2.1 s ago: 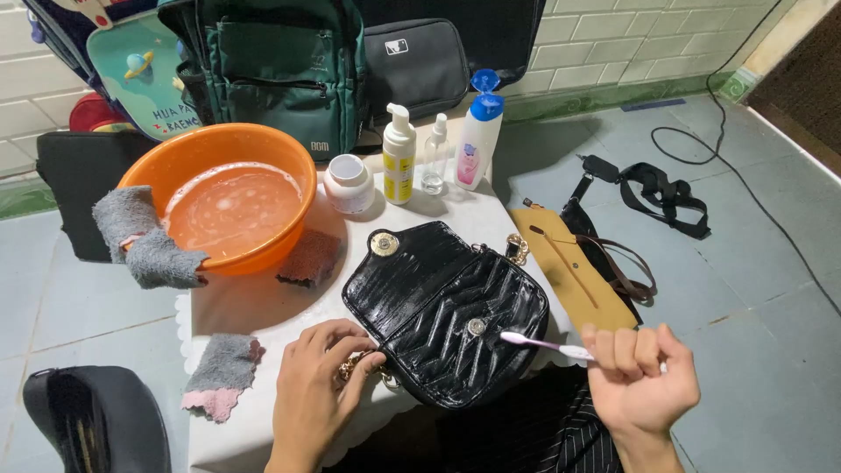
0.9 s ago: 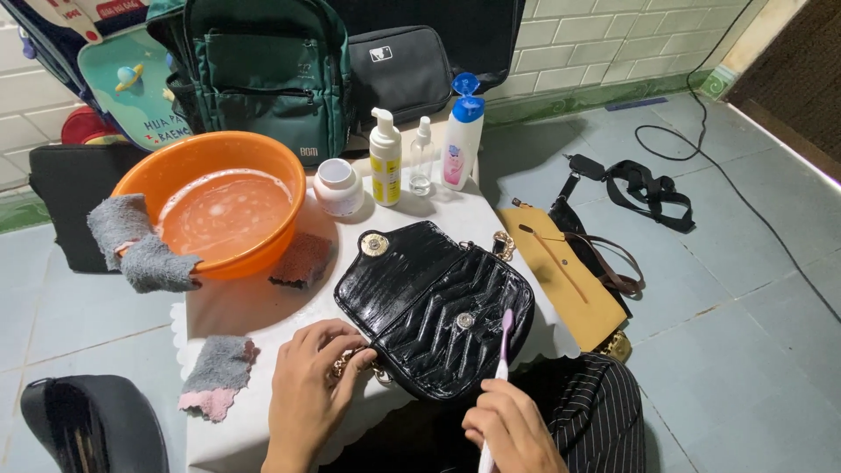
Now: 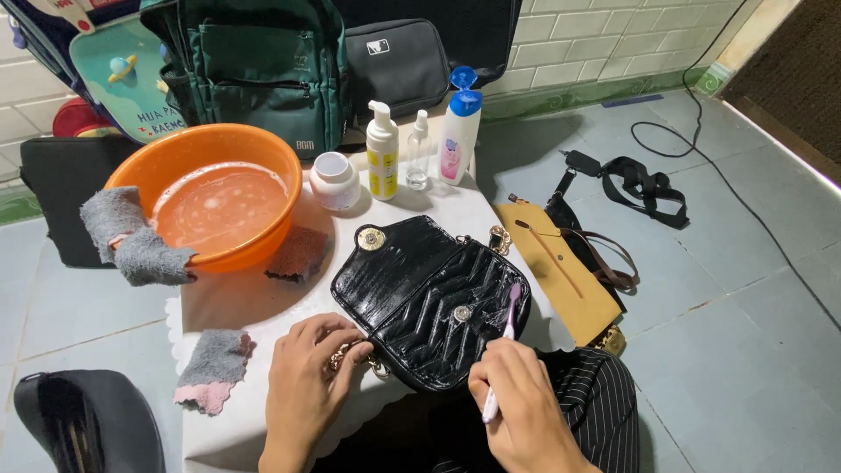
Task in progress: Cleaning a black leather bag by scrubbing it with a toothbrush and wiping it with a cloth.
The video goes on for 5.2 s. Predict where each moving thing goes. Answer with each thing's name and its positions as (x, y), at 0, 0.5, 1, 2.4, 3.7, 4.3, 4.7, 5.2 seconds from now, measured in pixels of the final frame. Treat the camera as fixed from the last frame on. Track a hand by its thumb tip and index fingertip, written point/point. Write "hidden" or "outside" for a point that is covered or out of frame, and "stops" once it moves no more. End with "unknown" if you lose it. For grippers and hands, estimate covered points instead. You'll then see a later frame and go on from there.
purple and white toothbrush: (505, 347) (541, 364) (522, 387) (550, 324) (510, 323) (494, 325) (510, 286) (532, 297)
right hand: (477, 391)/(475, 390) (567, 394)/(536, 377) (556, 403)/(525, 403) (565, 352)/(545, 334) (526, 347)/(501, 333) (515, 340)/(489, 340) (517, 311)/(500, 299) (543, 320)/(524, 305)

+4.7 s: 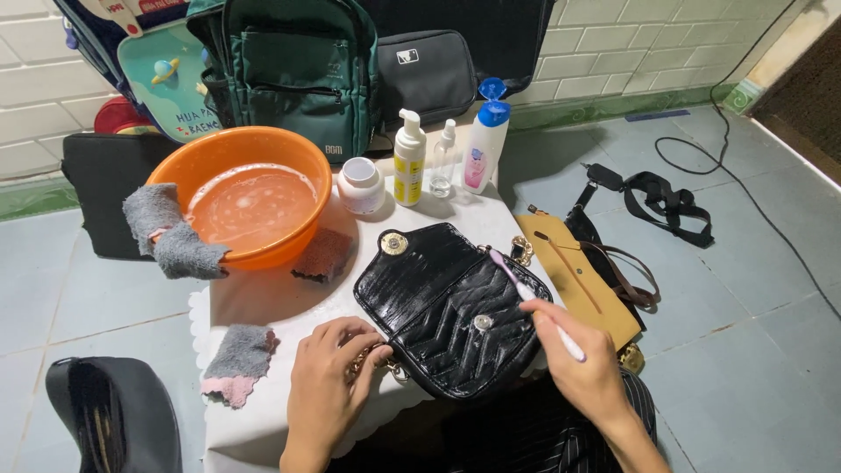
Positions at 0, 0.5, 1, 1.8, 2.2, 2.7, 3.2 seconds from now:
purple and white toothbrush: (531, 298) (553, 310) (577, 342) (509, 362) (492, 348) (489, 344) (474, 375)
right hand: (537, 324)/(520, 310) (564, 335)/(544, 318) (593, 370)/(573, 353) (523, 391)/(503, 378) (499, 383)/(478, 371) (494, 382)/(477, 368) (485, 409)/(470, 385)

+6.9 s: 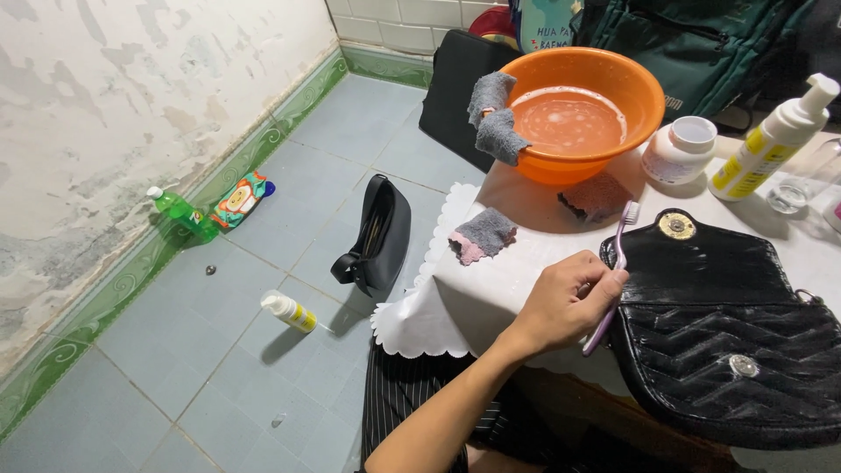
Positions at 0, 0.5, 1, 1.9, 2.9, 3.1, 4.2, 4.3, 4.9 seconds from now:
purple and white toothbrush: (616, 276) (664, 316) (683, 367) outside (751, 439) (690, 429) (678, 445) (769, 450) outside
left hand: (621, 279)/(608, 305) (669, 324)/(649, 337) (693, 384)/(665, 388) (664, 378)/(665, 312) (649, 385)/(638, 309) (641, 387)/(632, 314) (642, 383)/(635, 312) (642, 382)/(636, 311) (638, 386)/(630, 314)

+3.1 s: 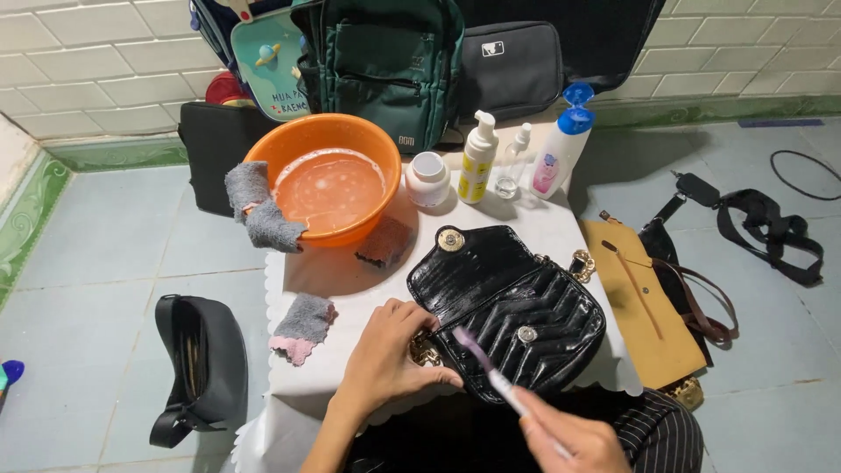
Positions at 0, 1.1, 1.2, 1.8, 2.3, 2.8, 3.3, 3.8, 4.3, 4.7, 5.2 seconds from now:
purple and white toothbrush: (507, 389) (508, 403) (552, 369) (559, 415) (529, 383) (582, 322) (575, 351) (543, 348) (538, 384) (535, 429) (555, 399)
right hand: (539, 424)/(530, 386) (548, 432)/(538, 395) (569, 418)/(561, 382) (589, 453)/(581, 420) (550, 431)/(544, 392) (586, 367)/(582, 330) (576, 402)/(576, 363) (557, 399)/(550, 364) (561, 429)/(554, 393) (580, 461)/(567, 424) (582, 453)/(571, 410)

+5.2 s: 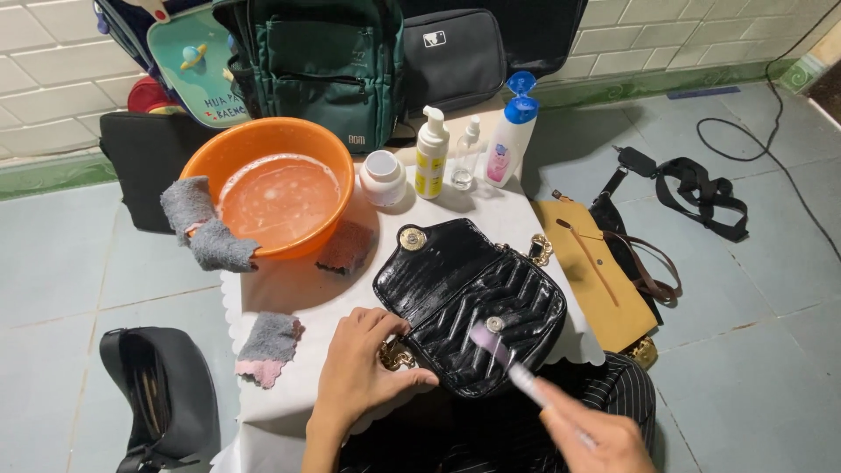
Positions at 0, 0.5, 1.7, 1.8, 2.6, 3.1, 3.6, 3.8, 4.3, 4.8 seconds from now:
purple and white toothbrush: (526, 381) (553, 384) (529, 391) (542, 356) (557, 356) (535, 346) (494, 347) (523, 322) (521, 362) (539, 371)
right hand: (555, 429)/(541, 390) (579, 425)/(572, 391) (556, 424)/(552, 389) (564, 404)/(561, 374) (579, 398)/(576, 366) (564, 372)/(559, 338) (533, 365)/(517, 333) (536, 365)/(524, 331) (541, 411)/(531, 376) (560, 423)/(546, 383)

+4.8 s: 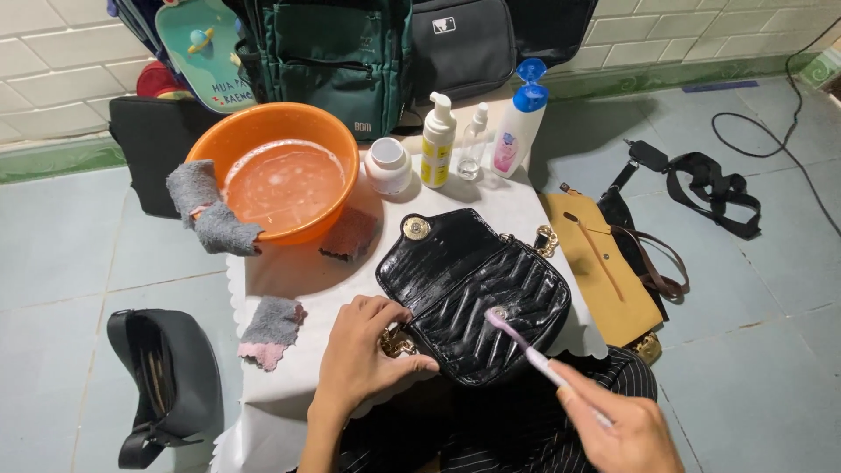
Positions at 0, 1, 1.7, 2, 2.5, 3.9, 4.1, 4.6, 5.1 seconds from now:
purple and white toothbrush: (541, 363) (578, 371) (551, 363) (530, 359) (467, 336) (454, 264) (433, 294) (440, 287) (443, 272)
right hand: (561, 415)/(549, 375) (601, 422)/(594, 390) (589, 398)/(578, 360) (564, 385)/(554, 349) (502, 350)/(489, 329) (470, 297)/(459, 278) (467, 302)/(451, 284) (474, 296)/(458, 280) (471, 287)/(458, 268)

